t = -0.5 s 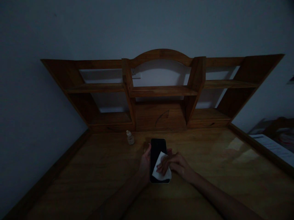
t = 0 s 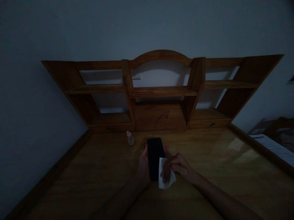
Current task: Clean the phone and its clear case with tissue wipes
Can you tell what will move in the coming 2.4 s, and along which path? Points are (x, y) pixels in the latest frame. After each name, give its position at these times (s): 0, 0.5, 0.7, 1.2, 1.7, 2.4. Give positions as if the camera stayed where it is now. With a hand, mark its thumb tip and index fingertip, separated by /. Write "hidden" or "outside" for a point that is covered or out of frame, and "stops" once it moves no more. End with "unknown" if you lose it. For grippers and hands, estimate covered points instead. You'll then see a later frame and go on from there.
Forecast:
white tissue wipe: (166, 173) (179, 154) (180, 145) (178, 144) stops
right hand: (169, 166)/(166, 180) (178, 148)/(175, 152) (184, 141)/(179, 143) (183, 141)/(178, 141) (183, 141)/(177, 142) (183, 140)/(179, 140)

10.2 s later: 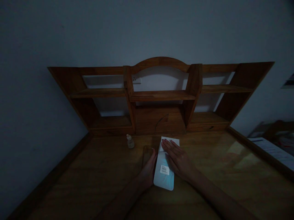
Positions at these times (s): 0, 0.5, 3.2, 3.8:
white smartphone with black screen: (165, 167) (165, 168) (162, 159) (163, 159)
white tissue wipe: (170, 145) (168, 146) (158, 163) (161, 177)
left hand: (157, 149)/(168, 149) (156, 149)/(167, 150) (152, 147)/(162, 154) (157, 148)/(163, 154)
right hand: (169, 156)/(162, 144) (167, 157)/(159, 146) (164, 176)/(152, 169) (163, 182)/(157, 188)

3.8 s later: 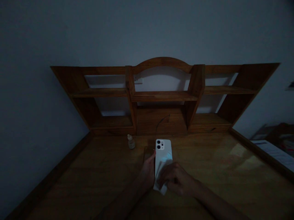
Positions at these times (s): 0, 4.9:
white tissue wipe: (161, 179) (168, 150)
left hand: (158, 149)/(164, 155) (155, 148)/(164, 148)
right hand: (164, 184)/(157, 190) (173, 162)/(163, 152)

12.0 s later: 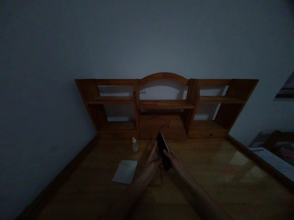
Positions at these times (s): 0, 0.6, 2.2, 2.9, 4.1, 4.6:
white smartphone with black screen: (164, 151) (177, 151) hidden (175, 166) (175, 167) (170, 162)
clear phone case: (155, 170) (153, 169) (171, 168) (172, 168) (175, 169) (170, 164)
left hand: (163, 158)/(158, 141) (150, 154)/(151, 149) (154, 148)/(158, 149) (157, 151)/(160, 150) (168, 165)/(162, 152) (163, 159)/(160, 150)
right hand: (165, 152)/(160, 144) (178, 149)/(174, 149) unknown

